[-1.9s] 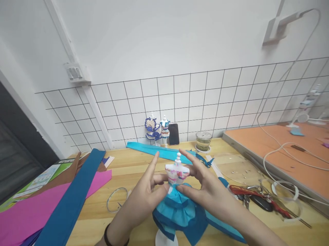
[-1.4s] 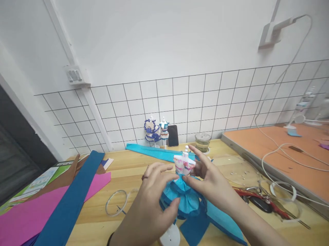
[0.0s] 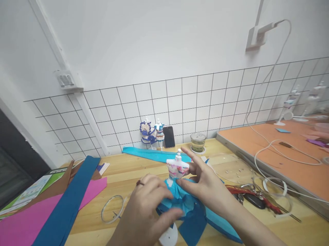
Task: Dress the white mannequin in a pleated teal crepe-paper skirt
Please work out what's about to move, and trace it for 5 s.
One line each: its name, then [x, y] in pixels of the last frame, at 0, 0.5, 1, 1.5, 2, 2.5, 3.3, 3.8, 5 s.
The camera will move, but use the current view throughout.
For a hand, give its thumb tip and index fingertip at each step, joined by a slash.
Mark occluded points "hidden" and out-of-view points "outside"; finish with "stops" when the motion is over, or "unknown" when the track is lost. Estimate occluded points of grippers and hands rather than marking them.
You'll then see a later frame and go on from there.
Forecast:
white miniature mannequin on stand: [176, 176] [170, 187] [162, 186] [163, 190] [161, 188] [161, 189] [163, 191] [164, 190] [158, 191]
pleated teal crepe-paper skirt: [182, 198] [173, 209] [172, 208] [172, 211] [170, 211] [170, 214] [171, 215] [170, 214] [168, 216]
left hand: [180, 207]/[173, 202] [172, 191]/[170, 179] [168, 190]/[167, 180] [169, 192]/[169, 185] [164, 194]/[167, 183] [166, 195]/[165, 187] [167, 198]/[169, 188] [167, 196]/[172, 182] [162, 198]/[161, 193]
right hand: [176, 178]/[182, 148] [176, 191]/[173, 154] [172, 196]/[174, 199] [172, 196]/[176, 202] [172, 195]/[173, 200] [171, 200]/[170, 205] [170, 197]/[170, 200] [170, 194]/[173, 200] [170, 202]/[169, 204]

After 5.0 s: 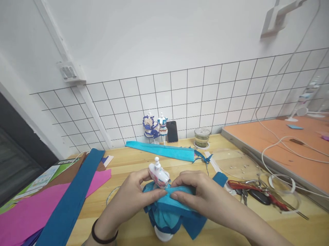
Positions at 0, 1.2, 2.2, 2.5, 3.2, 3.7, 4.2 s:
white miniature mannequin on stand: [160, 183] [155, 179] [165, 180] [167, 181] [169, 180] [166, 180] [167, 183]
pleated teal crepe-paper skirt: [171, 207] [160, 201] [167, 204] [169, 210] [172, 206] [175, 204] [177, 205]
left hand: [165, 190]/[164, 185] [161, 184]/[161, 180] [169, 185]/[172, 176] [170, 186]/[173, 181] [171, 186]/[173, 179] [168, 187]/[169, 177] [170, 193]/[170, 178]
right hand: [173, 194]/[172, 196] [170, 208]/[166, 210] [169, 187]/[170, 191] [172, 189]/[177, 197] [175, 187]/[178, 193] [178, 191]/[183, 198] [180, 195]/[179, 198]

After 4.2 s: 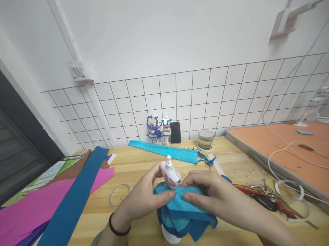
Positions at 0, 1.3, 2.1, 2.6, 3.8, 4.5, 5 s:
pleated teal crepe-paper skirt: [181, 204] [180, 207] [178, 208] [178, 205] [174, 209] stops
left hand: [174, 192]/[174, 177] [171, 192]/[177, 180] [177, 189]/[177, 184] [169, 189]/[168, 159] [168, 194]/[168, 162] [174, 198]/[171, 162] [175, 194]/[172, 165]
right hand: [184, 194]/[183, 198] [180, 191]/[182, 198] [179, 190]/[180, 196] [181, 194]/[186, 203] [177, 198]/[179, 205] [177, 191]/[179, 199] [177, 191]/[179, 196]

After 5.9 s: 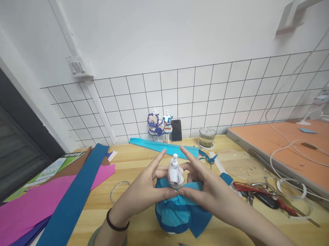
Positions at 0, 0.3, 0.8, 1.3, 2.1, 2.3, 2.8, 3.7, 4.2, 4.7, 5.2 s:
white miniature mannequin on stand: [175, 182] [175, 185] [179, 180] [182, 170] [186, 163] [186, 163] [185, 166] [179, 175] [175, 175] stops
pleated teal crepe-paper skirt: [177, 208] [178, 211] [179, 204] [184, 194] [192, 184] [193, 184] [192, 187] [185, 198] [184, 196] [182, 197] [180, 198]
left hand: [179, 191]/[161, 150] [179, 200]/[164, 150] [154, 161]/[166, 151] [174, 173]/[166, 161] [180, 184]/[187, 190] [177, 184]/[185, 191] [180, 182]/[176, 176] [178, 182]/[176, 177] [175, 182]/[175, 175] [172, 183]/[176, 174] [172, 184]/[177, 174]
right hand: [181, 186]/[182, 148] [183, 195]/[173, 160] [185, 187]/[177, 158] [186, 174]/[181, 152] [189, 166]/[185, 148] [189, 166]/[185, 147] [187, 169]/[182, 149] [191, 184]/[179, 154] [187, 183]/[180, 157] [188, 190]/[187, 196] [183, 185]/[185, 189]

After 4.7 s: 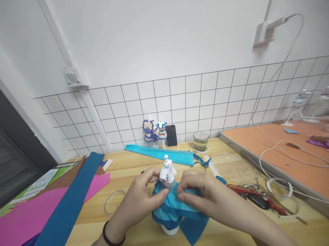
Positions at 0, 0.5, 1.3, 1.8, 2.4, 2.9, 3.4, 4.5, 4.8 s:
pleated teal crepe-paper skirt: [175, 203] [172, 204] [172, 205] [171, 204] [171, 199] [170, 200] [170, 201] [171, 199] [171, 198]
left hand: [165, 189]/[168, 180] [165, 190]/[170, 179] [170, 190]/[170, 179] [167, 188]/[169, 180] [166, 186]/[168, 178] [168, 187]/[169, 175] [165, 187]/[167, 179] [165, 185]/[171, 173] [164, 187]/[170, 172]
right hand: [180, 196]/[179, 202] [176, 191]/[177, 195] [174, 184]/[176, 189] [174, 187]/[176, 191] [174, 190]/[174, 190] [172, 187]/[171, 184] [174, 188]/[173, 187] [176, 188]/[176, 197] [175, 186]/[173, 190]

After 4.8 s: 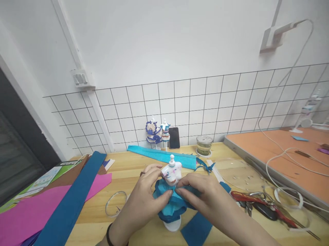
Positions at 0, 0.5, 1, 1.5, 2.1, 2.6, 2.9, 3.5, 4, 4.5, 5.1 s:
white miniature mannequin on stand: [172, 180] [172, 181] [166, 177] [162, 172] [165, 178] [169, 183] [168, 183] [172, 185] stops
pleated teal crepe-paper skirt: [174, 202] [175, 202] [172, 194] [170, 186] [171, 198] [174, 203] [173, 204] [171, 208] stops
left hand: [167, 190]/[174, 175] [169, 189]/[175, 175] [168, 181]/[169, 177] [164, 177]/[164, 175] [167, 182]/[170, 180] [170, 189]/[172, 181] [166, 189]/[168, 176] [169, 192]/[173, 180] [169, 192]/[171, 174] [166, 193]/[168, 174] [166, 193]/[168, 173]
right hand: [179, 190]/[177, 194] [179, 187]/[178, 192] [179, 189]/[179, 186] [177, 201]/[170, 205] [181, 180]/[177, 172] [176, 194]/[178, 188] [174, 200]/[186, 195] [173, 200]/[185, 198] [177, 198]/[182, 198] [177, 200]/[173, 210] [175, 192]/[177, 199]

